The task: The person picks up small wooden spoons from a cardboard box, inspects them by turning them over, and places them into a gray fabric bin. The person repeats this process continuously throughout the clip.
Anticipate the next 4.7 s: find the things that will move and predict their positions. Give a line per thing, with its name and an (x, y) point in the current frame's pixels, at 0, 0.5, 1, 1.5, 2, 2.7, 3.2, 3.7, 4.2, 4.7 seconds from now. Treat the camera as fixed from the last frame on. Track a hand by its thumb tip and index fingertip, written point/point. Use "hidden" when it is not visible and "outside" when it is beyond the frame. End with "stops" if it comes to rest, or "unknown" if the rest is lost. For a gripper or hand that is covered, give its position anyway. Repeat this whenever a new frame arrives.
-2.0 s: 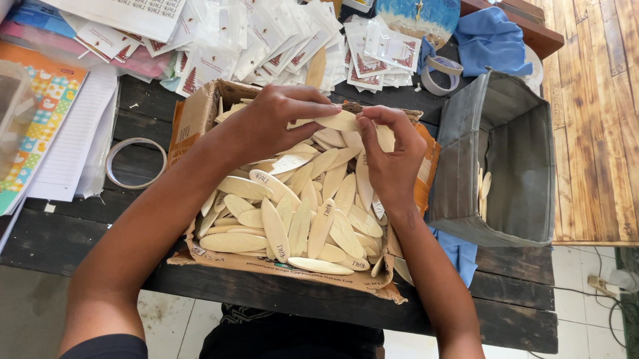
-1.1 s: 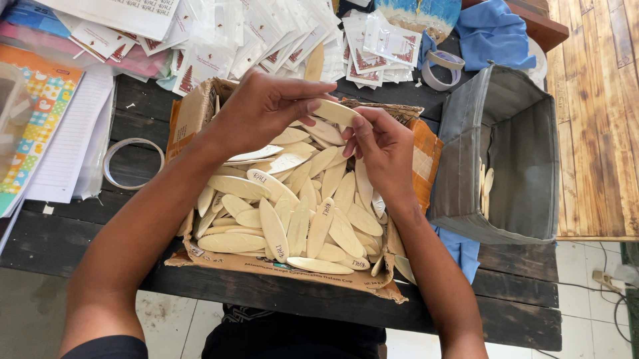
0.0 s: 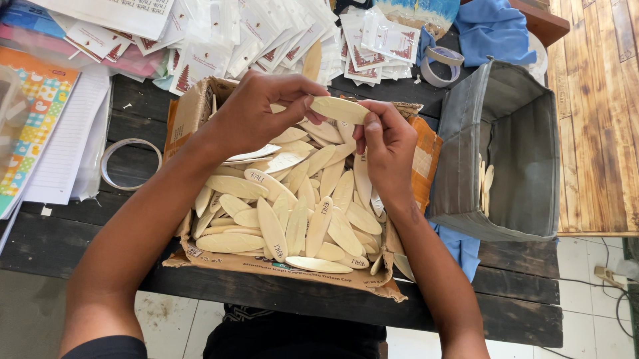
flat oval wooden spoon: (341, 110) (340, 112) (337, 113) (337, 113) (337, 114) (336, 116) (336, 118) (334, 119) stops
left hand: (309, 101)/(326, 96) (306, 102)/(327, 101) (307, 109)/(319, 110) (309, 106)/(322, 107) (311, 109)/(319, 114) (315, 114)/(316, 115) (317, 116)/(313, 120) (318, 119)/(314, 119) (321, 122)/(315, 120) (323, 130)/(318, 134)
right hand: (370, 115)/(355, 105) (369, 116)/(354, 105) (366, 117)/(352, 105) (367, 114)/(351, 111) (366, 115)/(351, 111) (364, 116)/(349, 112) (363, 117)/(349, 112) (361, 119)/(348, 114) (362, 118)/(348, 113) (358, 121)/(344, 110)

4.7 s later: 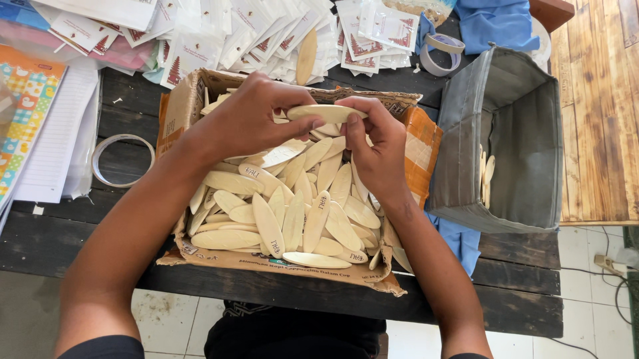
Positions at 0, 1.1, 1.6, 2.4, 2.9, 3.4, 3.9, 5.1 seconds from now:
flat oval wooden spoon: (326, 114) (328, 118) (331, 126) (330, 124) (328, 124) (330, 121) (323, 120) (319, 117)
left hand: (318, 122)/(313, 127) (319, 115)/(309, 136) (320, 123)/(311, 142) (318, 121)/(304, 140) (317, 123)/(304, 144) (320, 120)/(305, 142) (321, 116)/(303, 135) (317, 108)/(294, 136)
right hand: (354, 113)/(339, 101) (351, 121)/(336, 111) (349, 125)/(341, 118) (349, 125)/(337, 116) (351, 124)/(340, 116) (336, 128)/(339, 110) (354, 119)/(333, 111) (349, 128)/(329, 109)

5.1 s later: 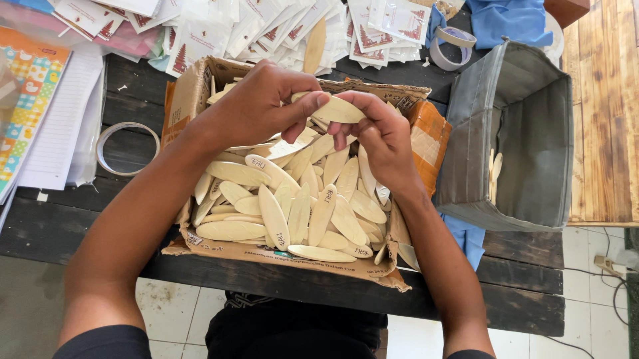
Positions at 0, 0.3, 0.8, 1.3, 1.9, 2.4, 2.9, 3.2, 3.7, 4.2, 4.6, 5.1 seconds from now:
left hand: (328, 99)/(304, 127) (329, 100)/(304, 127) (328, 100)/(304, 126) (333, 110)/(304, 132) (332, 107)/(304, 129) (331, 106)/(307, 128) (332, 110)/(307, 131) (329, 102)/(303, 130) (326, 96)/(321, 116) (325, 91)/(316, 111) (326, 90)/(309, 113) (318, 93)/(329, 109)
right hand: (358, 120)/(339, 100) (360, 115)/(339, 99) (366, 123)/(339, 98) (345, 122)/(343, 110) (354, 117)/(341, 108) (356, 122)/(339, 106) (354, 117)/(344, 109) (355, 119)/(339, 106) (368, 119)/(344, 96) (371, 104)/(352, 99) (368, 113)/(350, 98) (371, 101)/(359, 97)

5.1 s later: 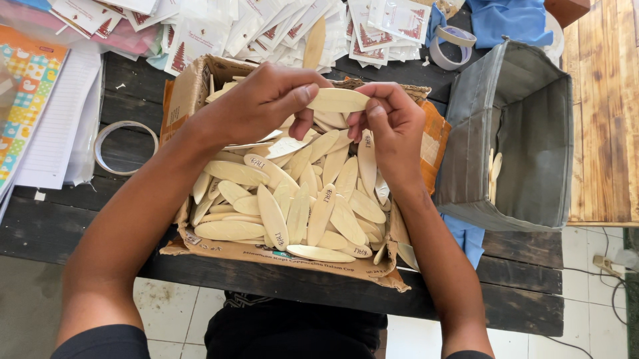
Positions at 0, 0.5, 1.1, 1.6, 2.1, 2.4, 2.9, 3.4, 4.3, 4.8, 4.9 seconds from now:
flat oval wooden spoon: (335, 100) (349, 111) (348, 109) (340, 122) (343, 114) (347, 109) (348, 97) (491, 102) hidden hidden hidden
left hand: (317, 93)/(328, 109) (320, 99)/(343, 109) (327, 100)/(334, 115) (330, 117)/(314, 141) (326, 113)/(324, 127) (329, 124)/(339, 95) (325, 105)/(339, 82) (319, 112)/(309, 105) (322, 125)/(311, 121) (311, 127)/(301, 118) (310, 128)/(301, 121)
right hand: (371, 100)/(358, 96) (357, 107)/(346, 103) (380, 96)/(348, 103) (345, 116)/(334, 110) (365, 101)/(347, 98) (375, 94)/(358, 88) (386, 90)/(364, 77) (518, 102)/(526, 100) (535, 114)/(545, 131) (376, 161)/(375, 149) (366, 164)/(362, 140)

